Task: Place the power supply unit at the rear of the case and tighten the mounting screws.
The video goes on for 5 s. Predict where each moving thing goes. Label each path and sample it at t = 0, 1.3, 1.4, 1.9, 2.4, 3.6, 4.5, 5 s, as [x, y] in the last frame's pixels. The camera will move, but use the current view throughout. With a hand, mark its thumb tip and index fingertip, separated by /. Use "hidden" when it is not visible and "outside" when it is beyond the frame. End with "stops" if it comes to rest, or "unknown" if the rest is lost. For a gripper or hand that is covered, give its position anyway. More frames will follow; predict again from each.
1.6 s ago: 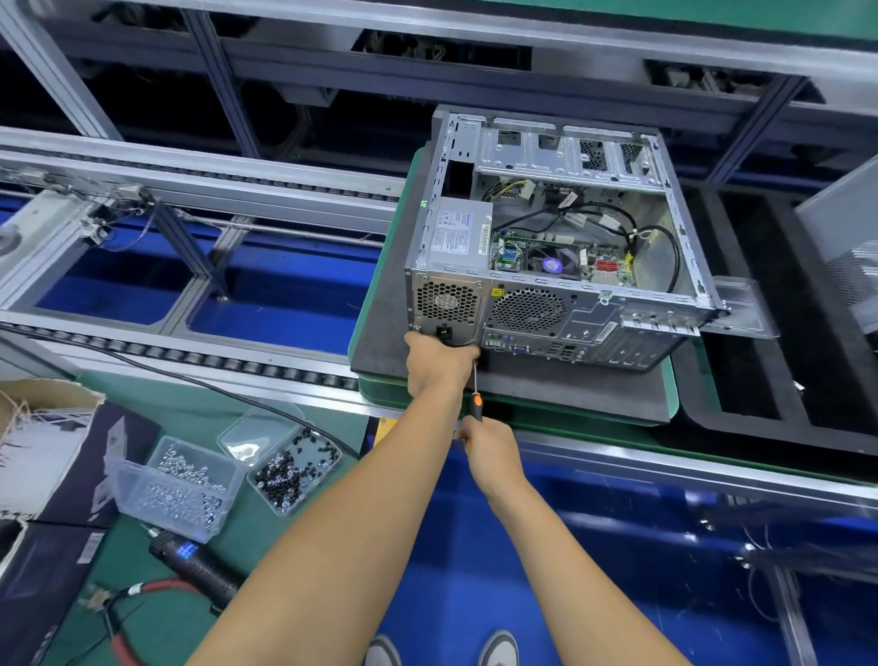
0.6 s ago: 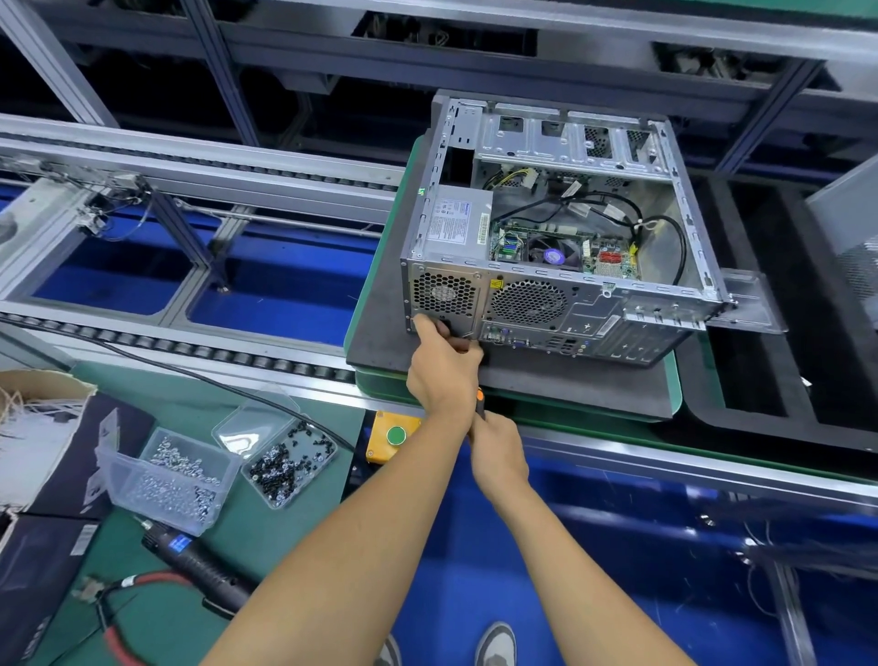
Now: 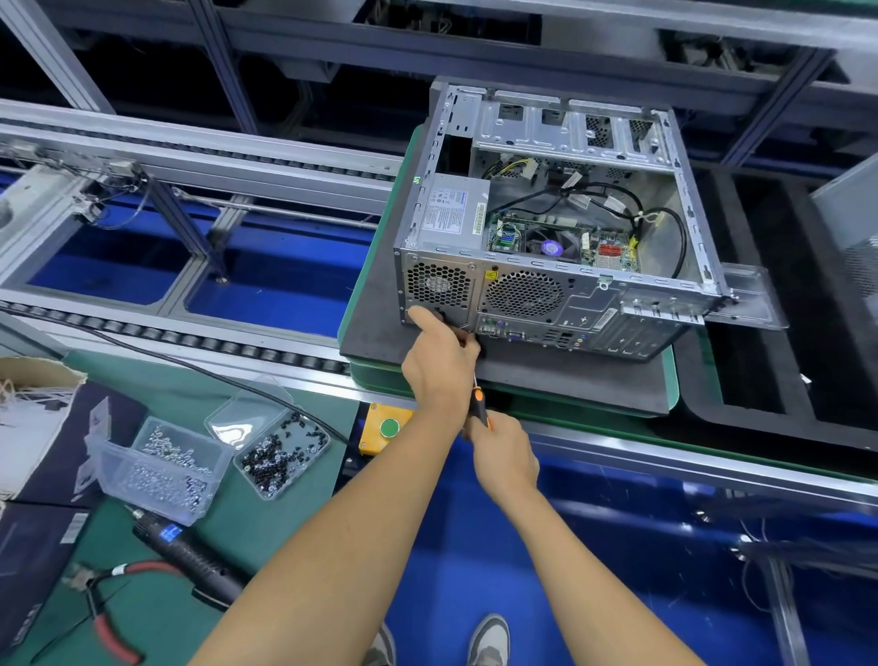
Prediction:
left hand: [465, 336]/[425, 323] [441, 344]/[426, 327] [444, 344]/[429, 328] [446, 339]/[434, 338] [462, 340]/[463, 339] [470, 339]/[447, 333] stops
right hand: [475, 426]/[479, 444] [488, 442]/[502, 446] [488, 441]/[503, 445] [482, 446]/[499, 450] [463, 432]/[475, 444] [468, 429]/[475, 440] [465, 425]/[471, 437] [463, 423]/[469, 434]

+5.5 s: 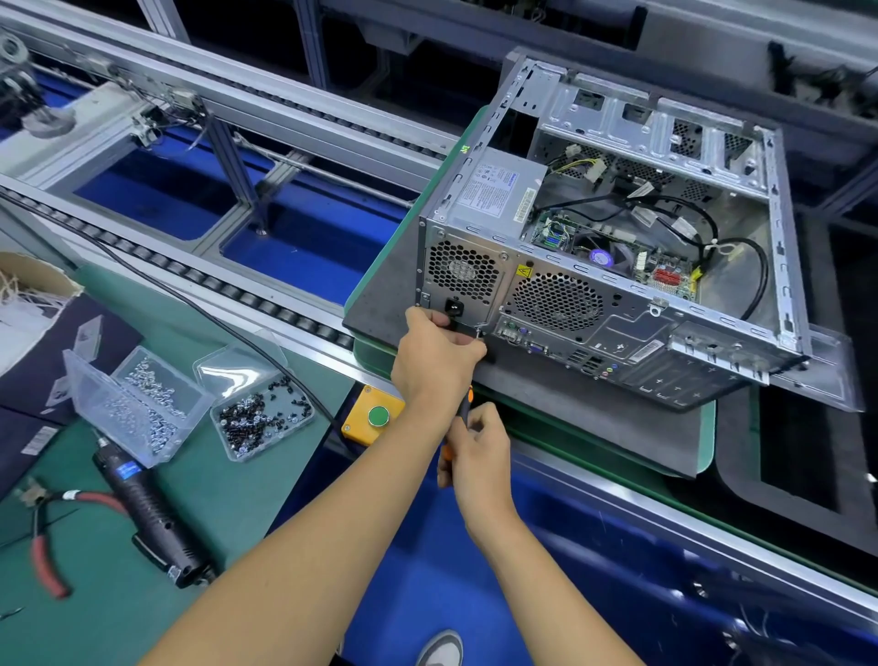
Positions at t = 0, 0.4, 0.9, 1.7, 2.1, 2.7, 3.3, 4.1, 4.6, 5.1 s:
orange and black screwdriver: [468, 400] [467, 405] [468, 403] [461, 399] [455, 393] [456, 389] [460, 376] [459, 388] stops
left hand: [478, 337]/[441, 321] [478, 338]/[442, 322] [475, 338]/[444, 320] [472, 369]/[456, 367] [471, 393]/[449, 363] [465, 389]/[446, 427] [465, 415]/[442, 386] [453, 390]/[467, 422] [463, 398]/[437, 408] [452, 378]/[467, 407]
right hand: [449, 423]/[464, 438] [455, 421]/[463, 435] [452, 422]/[456, 431] [457, 412]/[438, 418] [449, 402]/[425, 417] [452, 400]/[423, 419] [452, 378]/[450, 397] [492, 206]/[501, 184] [483, 184]/[492, 152] [485, 183]/[491, 152]

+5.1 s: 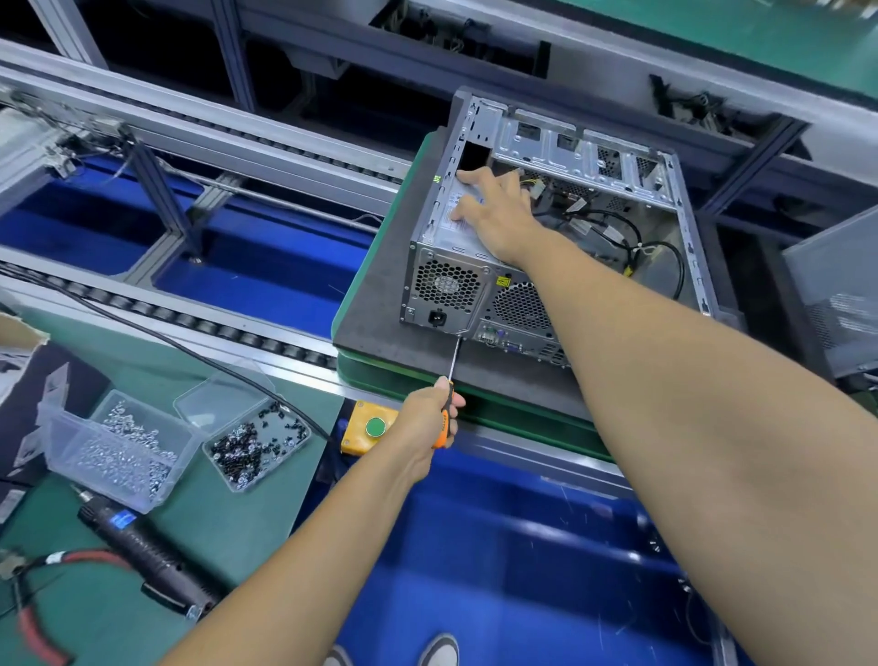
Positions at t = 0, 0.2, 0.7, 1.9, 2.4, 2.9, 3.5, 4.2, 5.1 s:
left hand: [444, 382]/[462, 406] [465, 382]/[450, 395] [462, 386]/[473, 384] [460, 390]/[459, 402] [459, 397]/[477, 410] [455, 388]/[446, 415] [445, 391]/[450, 424] [452, 382]/[478, 411] [457, 383]/[464, 409]

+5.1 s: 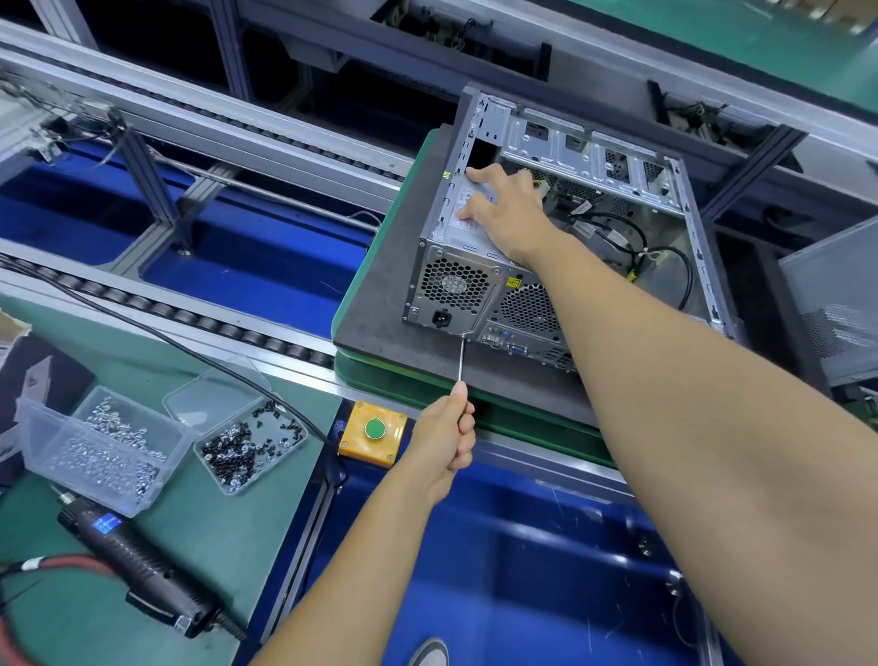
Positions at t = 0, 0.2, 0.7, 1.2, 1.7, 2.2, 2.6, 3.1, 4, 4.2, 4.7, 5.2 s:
left hand: [461, 385]/[467, 412] [465, 385]/[452, 407] [452, 383]/[455, 402] [453, 383]/[447, 406] [448, 394]/[451, 397] [447, 386]/[440, 401] [450, 397]/[455, 405] [447, 385]/[439, 408] [449, 379]/[441, 408] [445, 386]/[441, 402] [447, 384]/[445, 405] [462, 399]/[462, 402]

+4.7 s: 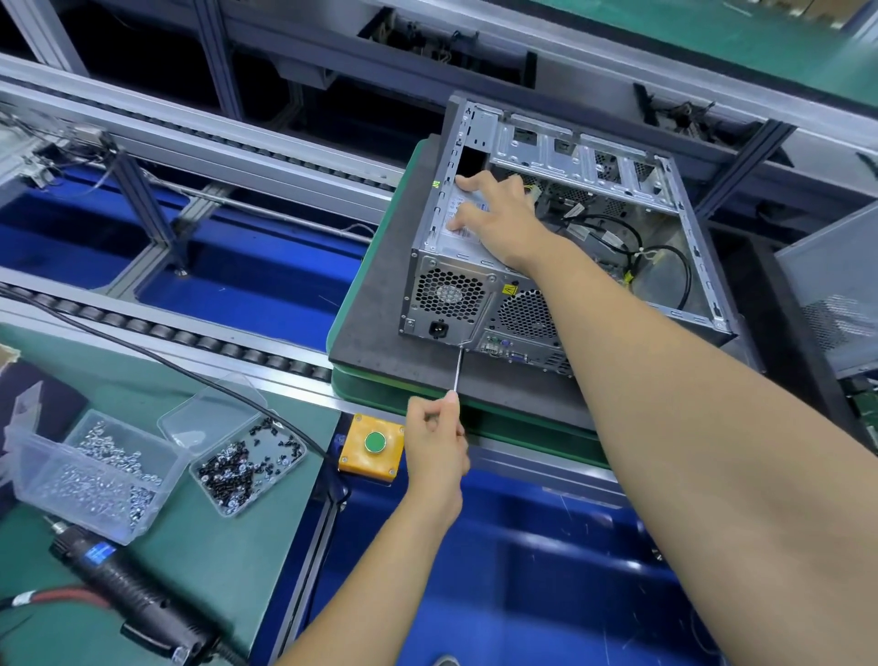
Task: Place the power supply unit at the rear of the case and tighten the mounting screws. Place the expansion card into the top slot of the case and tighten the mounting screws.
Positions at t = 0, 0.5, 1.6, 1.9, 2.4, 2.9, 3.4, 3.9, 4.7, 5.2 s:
orange and black screwdriver: [454, 394] [458, 408] [460, 408] [455, 404] [456, 409] [453, 405] [516, 209] [662, 195] [737, 192] [818, 266]
hard drive with green circuit board: [867, 409] [867, 409] [867, 409] [867, 409] [867, 409] [867, 409] [867, 409] [867, 409] [872, 381] [853, 396]
left hand: [447, 393]/[445, 415] [462, 409]/[462, 412] [461, 398]/[467, 417] [450, 405]/[446, 421] [454, 410]/[448, 418] [459, 399]/[454, 419] [508, 235]/[511, 211] [660, 212]/[650, 198] [726, 204]/[726, 198] [808, 273]/[804, 274]
right hand: [454, 215]/[454, 188] [454, 216]/[452, 188] [453, 218]/[452, 188] [454, 217]/[453, 190] [455, 216]/[452, 193] [456, 215]/[454, 189] [571, 193]/[557, 195] [701, 202]/[668, 209] outside outside

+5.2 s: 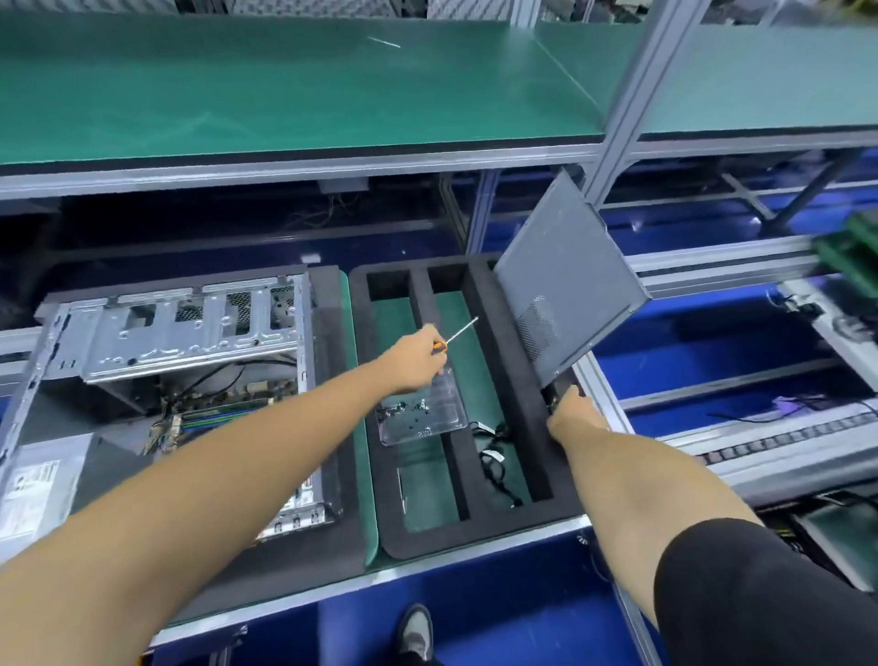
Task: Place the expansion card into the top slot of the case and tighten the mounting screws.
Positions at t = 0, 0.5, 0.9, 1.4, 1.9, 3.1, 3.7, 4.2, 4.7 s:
orange and black screwdriver: [444, 343] [457, 352] [365, 306] [144, 353] [146, 405] [175, 388] [186, 383] [172, 397] [172, 325]
hard drive with green circuit board: [560, 398] [570, 376] [430, 262] [241, 328] [231, 433] [259, 396] [263, 388] [238, 335] [223, 332]
left hand: [437, 354]/[438, 354] [479, 352]/[465, 360] [405, 276]/[396, 301] [199, 319]/[198, 328] [194, 412]/[167, 405] [233, 382]/[209, 380] [239, 371]/[206, 386] [192, 395]/[179, 402] [173, 327]/[178, 318]
right hand: [563, 420]/[576, 391] [570, 351]/[571, 340] [449, 244]/[445, 222] [287, 322]/[280, 318] [252, 443]/[252, 437] [258, 421]/[257, 419] [264, 396]/[274, 401] [252, 354]/[262, 351] [244, 333]/[248, 333]

